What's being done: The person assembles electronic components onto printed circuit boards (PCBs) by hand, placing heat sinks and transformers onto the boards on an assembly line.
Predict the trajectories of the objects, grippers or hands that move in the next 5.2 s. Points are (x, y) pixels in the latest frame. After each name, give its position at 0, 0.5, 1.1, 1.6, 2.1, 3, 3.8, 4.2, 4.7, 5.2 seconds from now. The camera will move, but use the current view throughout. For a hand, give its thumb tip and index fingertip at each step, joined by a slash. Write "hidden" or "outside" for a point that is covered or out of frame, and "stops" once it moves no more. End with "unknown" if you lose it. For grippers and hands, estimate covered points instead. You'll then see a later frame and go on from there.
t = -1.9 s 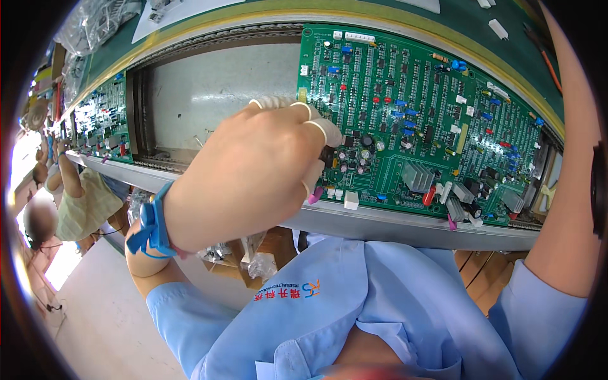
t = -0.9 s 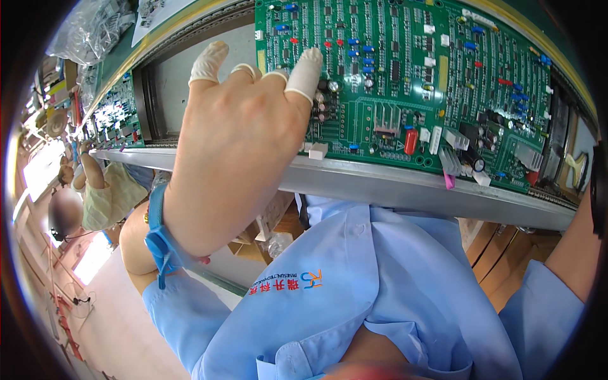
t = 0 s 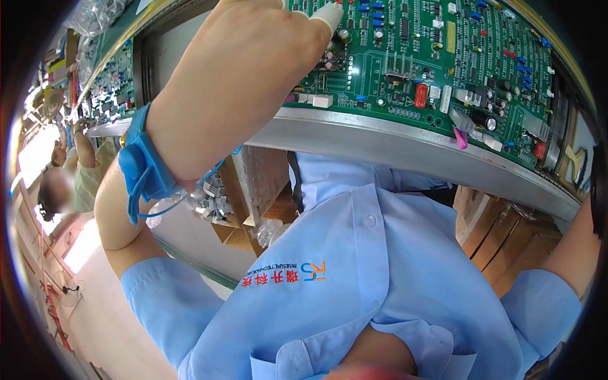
black cylindrical capacitor: hidden outside (330, 74) (328, 74) (330, 70) (339, 78) stops
aluminium heat sink with transistor: hidden hidden hidden hidden hidden hidden hidden (207, 154) (394, 202) (439, 227)
aluminium heat sink with transistor: hidden hidden hidden hidden hidden hidden hidden (196, 162) (376, 199) (416, 225)
left hand: (329, 20)/outside outside outside outside outside (237, 3)/outside (201, 129)/(190, 125) (226, 169)/(177, 130) (374, 209)/(391, 168) (408, 243)/(432, 194)
right hand: outside (496, 7)/outside (364, 78)/(340, 57) (365, 78)/(339, 64) (368, 72)/(344, 59) (379, 72)/(347, 63) (407, 55)/(374, 31) (335, 144)/(288, 107) (397, 215)/(403, 187) (435, 235)/(452, 202)

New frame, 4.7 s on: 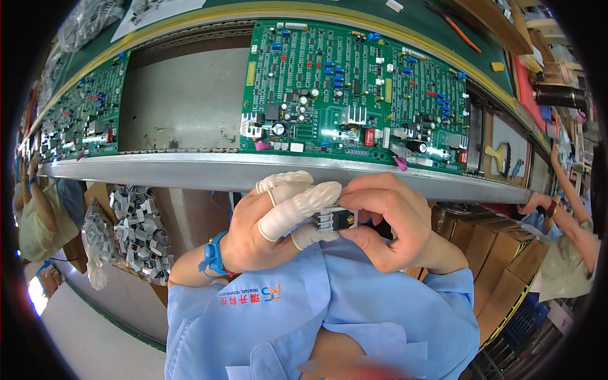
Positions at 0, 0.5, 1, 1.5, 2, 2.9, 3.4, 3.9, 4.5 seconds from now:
aluminium heat sink with transistor: (340, 219) (382, 226) (417, 199) (406, 203) (392, 212) (484, 187) (450, 156) (433, 153) (446, 153)
aluminium heat sink with transistor: (325, 220) (366, 228) (406, 198) (396, 204) (380, 213) (364, 208) (328, 176) (357, 186) (383, 191)
left hand: (323, 233)/(334, 190) (360, 248)/(370, 202) (399, 220)/(412, 178) (388, 223)/(405, 180) (366, 220)/(382, 191) (363, 235)/(372, 201) (328, 204)/(334, 161) (334, 206)/(358, 190) (370, 224)/(363, 172)
right hand: (344, 232)/(346, 203) (381, 233)/(387, 203) (411, 210)/(422, 182) (399, 212)/(410, 185) (385, 217)/(401, 196) (479, 198)/(488, 172) (459, 166)/(465, 148) (444, 163)/(447, 148) (391, 213)/(410, 177)

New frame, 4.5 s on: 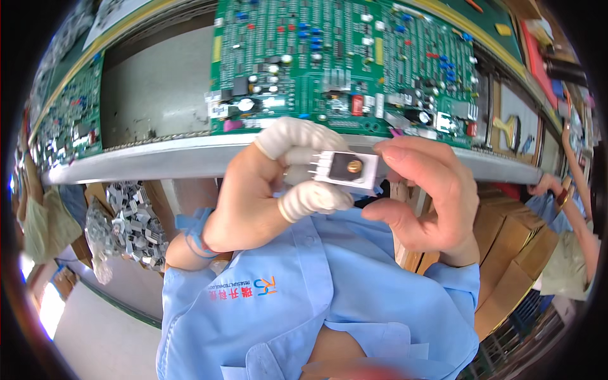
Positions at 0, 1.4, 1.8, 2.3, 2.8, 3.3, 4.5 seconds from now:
aluminium heat sink with transistor: (348, 169) (284, 102) (284, 100) (279, 105) (295, 104) stops
yellow and black transformer: hidden hidden hidden hidden hidden (520, 279) (448, 208)
left hand: (332, 212)/(328, 145) (170, 162)/(157, 132) (172, 159)/(157, 131) (179, 165)/(165, 137) (141, 119)/(139, 89) (200, 79)/(209, 36) (413, 209)/(496, 155)
right hand: (370, 194)/(387, 150) (320, 111)/(295, 89) (318, 107)/(294, 88) (302, 113)/(290, 99) (549, 242)/(563, 233) (515, 284)/(528, 283) (452, 216)/(486, 193)

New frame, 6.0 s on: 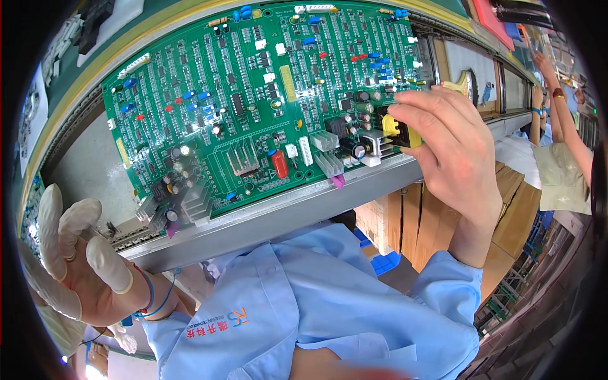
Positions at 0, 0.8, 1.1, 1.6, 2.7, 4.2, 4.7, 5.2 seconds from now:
yellow and black transformer: (400, 127) (406, 133) (417, 131) (393, 115) (407, 129) (432, 199) stops
yellow and black transformer: hidden hidden hidden hidden hidden (536, 234) (362, 182) (276, 160)
left hand: (83, 235)/(31, 216) (149, 209)/(91, 143) (396, 152)/(435, 100) (380, 135)/(402, 90) (380, 133)/(410, 96) (84, 236)/(43, 215) (146, 215)/(119, 191) (156, 221)/(127, 192)
right hand: (414, 142)/(402, 110) (435, 156)/(433, 132) (434, 159)/(434, 151) (413, 159)/(413, 146) (412, 155)/(413, 145) (532, 235)/(540, 230) (364, 256)/(360, 182) (293, 185)/(236, 159)

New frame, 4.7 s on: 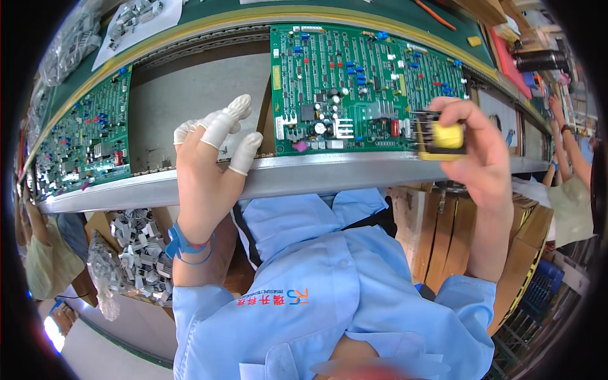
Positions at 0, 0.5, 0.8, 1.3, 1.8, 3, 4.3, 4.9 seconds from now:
green circuit board panel: (375, 90) (375, 90) (375, 90) (375, 90) (375, 90) (375, 90) (375, 90) (466, 104)
yellow and black transformer: (441, 136) (380, 127) (377, 127) (395, 113) (436, 84) (382, 128) (396, 123) hidden
left hand: (251, 138)/(247, 101) (258, 148)/(250, 108) (259, 150)/(250, 107) (256, 149)/(247, 108) (241, 150)/(236, 113) (251, 150)/(238, 115) (313, 105)/(291, 68) (215, 195)/(185, 150)
right hand: (451, 165)/(446, 123) (393, 142)/(372, 105) (388, 142)/(366, 103) (400, 136)/(387, 95) (434, 44)/(411, 49) (388, 147)/(370, 103) (322, 185)/(304, 156) (445, 146)/(427, 125)

